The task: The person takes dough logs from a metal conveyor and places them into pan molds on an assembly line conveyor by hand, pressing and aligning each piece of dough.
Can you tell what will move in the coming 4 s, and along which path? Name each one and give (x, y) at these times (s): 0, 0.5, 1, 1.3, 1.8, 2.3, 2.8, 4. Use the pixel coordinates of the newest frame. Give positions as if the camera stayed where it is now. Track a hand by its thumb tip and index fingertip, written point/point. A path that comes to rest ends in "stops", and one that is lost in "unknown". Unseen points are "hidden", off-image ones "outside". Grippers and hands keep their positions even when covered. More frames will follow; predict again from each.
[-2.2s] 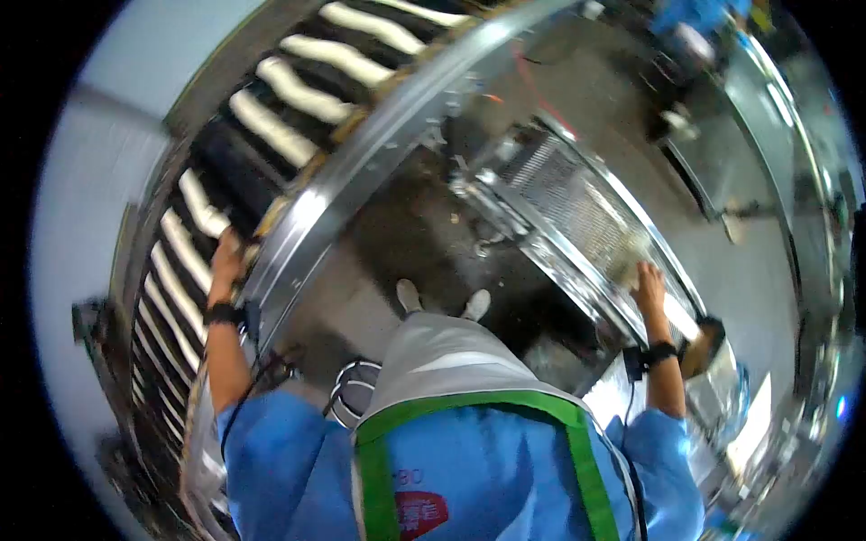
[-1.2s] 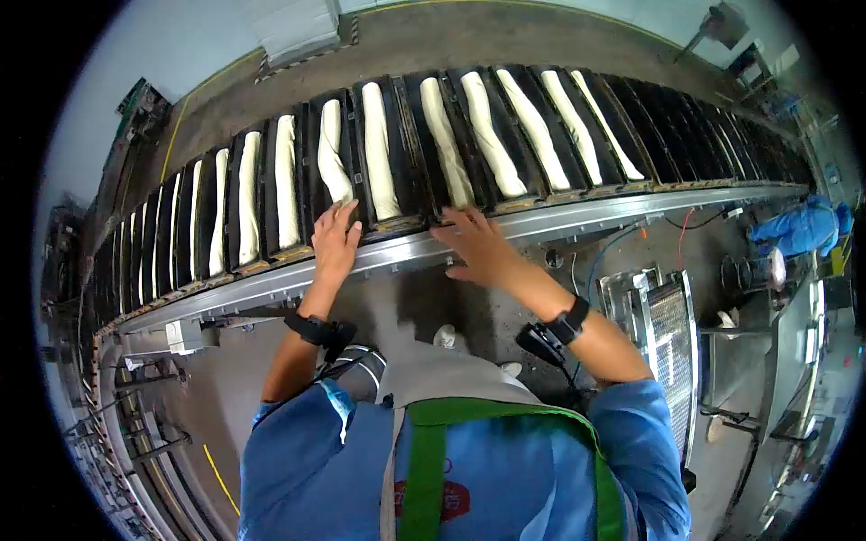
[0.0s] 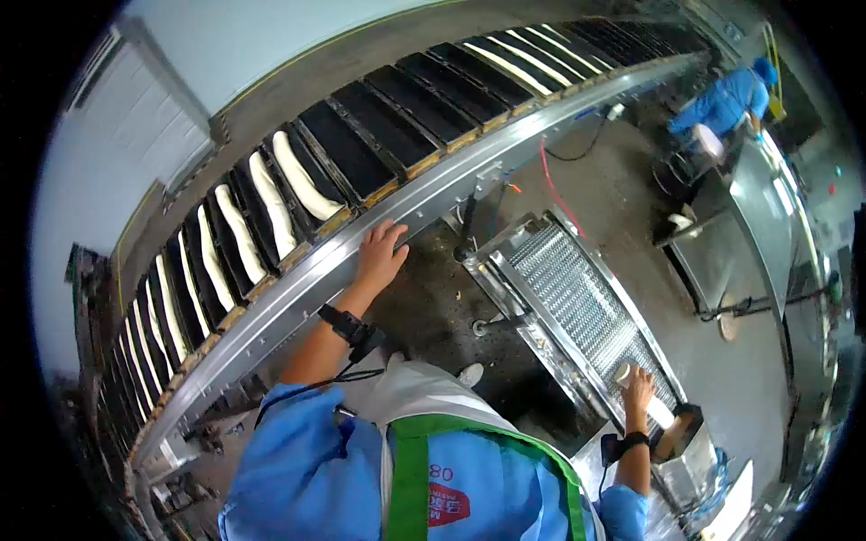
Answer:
white dough log: (649, 402) (617, 273) (349, 157) (344, 162) (344, 162) (351, 151) (321, 180) (230, 246)
white dough log: hidden hidden hidden hidden (664, 367) (663, 366) (662, 303) (313, 185)
left hand: (403, 249)/(402, 230) (336, 204)/(317, 193) (328, 196)/(315, 191) (325, 189)/(320, 191) (325, 186)/(319, 193) (378, 171)/(371, 162) (347, 197)/(335, 187) (330, 219)/(320, 214)
right hand: (628, 385)/(636, 371) (658, 264)/(679, 245) (383, 177)/(384, 151) (482, 206)/(479, 195) (617, 292)/(630, 277) (631, 360)/(650, 344) (688, 296)/(704, 279) (627, 337)/(633, 326)

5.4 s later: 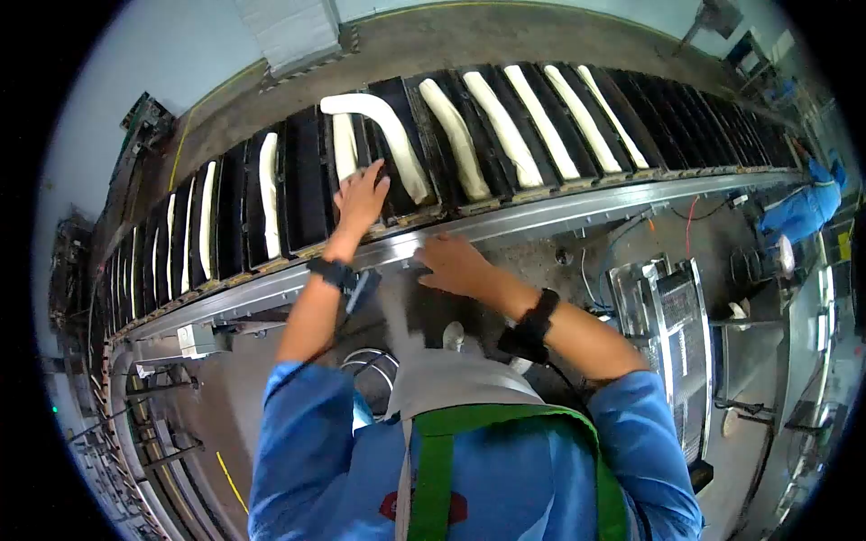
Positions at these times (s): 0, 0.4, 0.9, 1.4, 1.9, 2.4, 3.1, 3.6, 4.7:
white dough log: hidden hidden hidden (696, 463) (735, 323) (262, 161) (309, 169) (306, 162) (306, 162)
white dough log: hidden hidden hidden hidden hidden hidden hidden (693, 465) outside
left hand: (385, 182)/(379, 160) (391, 119)/(372, 96) (391, 136)/(394, 119) (425, 168)/(421, 148) (422, 204)/(420, 186) (279, 218)/(279, 207) (319, 213)/(318, 190) (422, 151)/(421, 147) (338, 165)/(339, 150)
right hand: (429, 277)/(425, 252) (624, 326)/(623, 312) (673, 400)/(685, 393) (679, 448)/(686, 441) (780, 348)/(794, 335) (323, 266)/(314, 207) (634, 337)/(642, 323) (679, 456)/(686, 455) outside

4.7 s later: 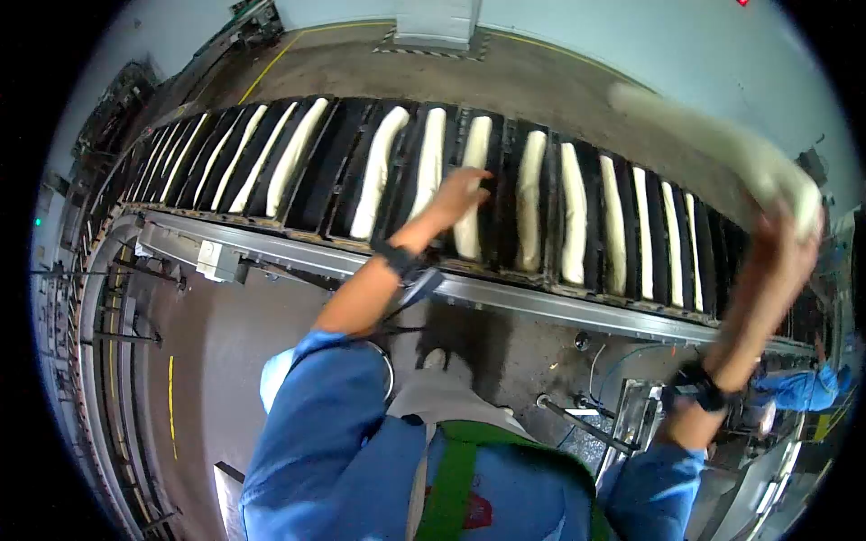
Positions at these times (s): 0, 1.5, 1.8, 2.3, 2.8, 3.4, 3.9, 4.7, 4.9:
white dough log: hidden outside outside (756, 473) (729, 266) (713, 256) (702, 253) (602, 177) (602, 177)
white dough log: hidden hidden hidden hidden hidden outside (686, 466) (729, 275) (689, 229)
left hand: (477, 194)/(482, 178) (687, 312)/(689, 308) (698, 338)/(702, 335) (709, 314)/(709, 311) (702, 270)/(708, 262) (706, 304)/(708, 295) (710, 322)/(705, 311) (701, 290)/(691, 271) (708, 304)/(709, 287)
right hand: (777, 208)/(790, 191) (618, 531)/(632, 529) (619, 538)/(627, 534) (765, 503)/(768, 504) (733, 329)/(742, 327) (624, 538)/(634, 538) outside (748, 326)/(751, 323) (723, 391)/(728, 388)

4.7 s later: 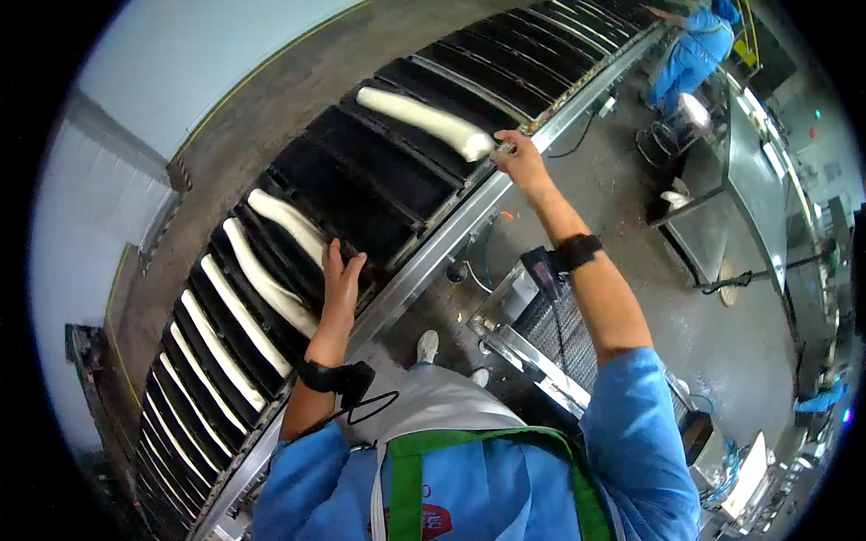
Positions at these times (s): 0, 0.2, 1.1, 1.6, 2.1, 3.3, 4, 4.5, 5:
white dough log: (426, 122) (239, 264) stops
white dough log: hidden hidden hidden (711, 427) (592, 121) (258, 188) (280, 227) (271, 231) (271, 231)
white dough log: hidden hidden hidden hidden hidden hidden hidden (782, 225) (337, 178)
left hand: (361, 253)/(339, 240) (402, 235)/(385, 210) (390, 254)/(355, 221) (385, 283)/(346, 244) (362, 310)/(324, 271) (294, 230)/(288, 234) (335, 289)/(319, 282) (344, 311)/(328, 297) (355, 293)/(332, 275)
right hand: (506, 154)/(510, 139) (589, 232)/(593, 219) (677, 426)/(688, 419) (710, 411)/(717, 404) (761, 220)/(767, 189) (708, 394)/(715, 383) (723, 394)/(728, 387) (832, 246)/(831, 226) (455, 255)/(421, 225)

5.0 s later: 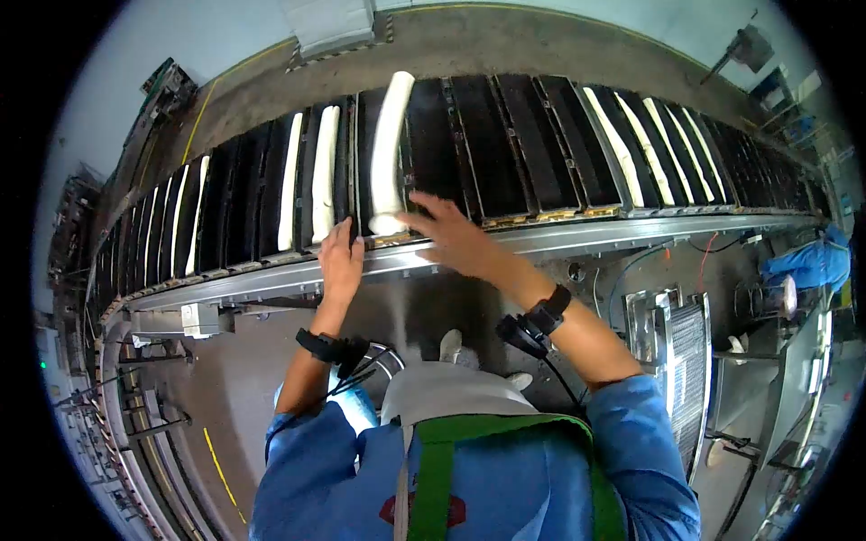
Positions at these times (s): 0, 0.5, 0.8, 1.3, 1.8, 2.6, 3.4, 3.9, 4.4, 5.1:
white dough log: (387, 153) (361, 149) (361, 145) (361, 145) (361, 145) (361, 145) (361, 145) hidden hidden hidden
black five-slot baking pan: (484, 149) (476, 158) (487, 154) (516, 144) (626, 206) (687, 289) (603, 527) hidden hidden hidden
white dough log: hidden hidden hidden hidden hidden (773, 254) (773, 254) (777, 232) (761, 44) outside
white dough log: hidden hidden hidden hidden hidden hidden hidden (812, 274) (829, 187) (636, 2)
left hand: (356, 240)/(347, 220) (387, 178)/(377, 173) (402, 198)/(389, 193) (412, 203)/(406, 202) (545, 131)/(535, 126) (729, 165)/(734, 170) (730, 404)/(728, 410) (773, 199)/(773, 198) (765, 21)/(763, 29) (638, 18)/(623, 8)
right hand: (427, 244)/(410, 212) (572, 205)/(577, 189) (596, 176)/(599, 174) (635, 156)/(640, 158) (701, 293)/(701, 297) (627, 397)/(607, 408) (626, 483)/(631, 503) (756, 368)/(747, 382) (834, 149)/(829, 154) (660, 26)/(653, 16)

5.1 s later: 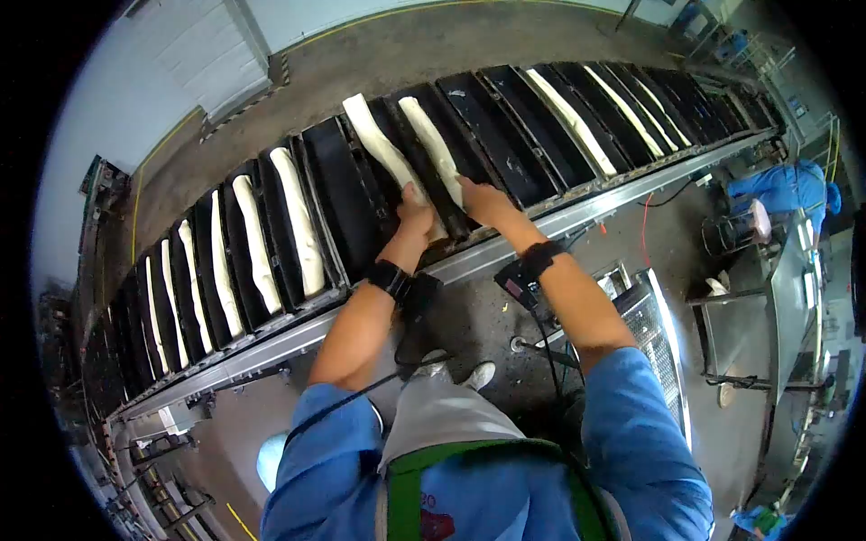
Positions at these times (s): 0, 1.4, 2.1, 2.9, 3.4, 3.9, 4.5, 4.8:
white dough log: hidden (702, 356) (488, 138) stops
white dough log: hidden hidden hidden (701, 408) (398, 176) (339, 194) (354, 210) (354, 210)
white dough log: hidden hidden hidden hidden hidden (682, 476) (697, 473) (691, 451)
left hand: (430, 204)/(411, 182) (446, 232)/(437, 218) (445, 232)/(437, 214) (444, 231)/(437, 217) (326, 254)/(315, 231) (363, 230)/(364, 223) (450, 206)/(448, 190) (468, 212)/(461, 197)
right hand: (470, 203)/(462, 178) (737, 338)/(745, 323) (599, 256)/(603, 229) (712, 405)/(726, 391) (473, 253)/(473, 210) (583, 338)/(588, 315) (656, 458)/(668, 444) (681, 434)/(697, 423)

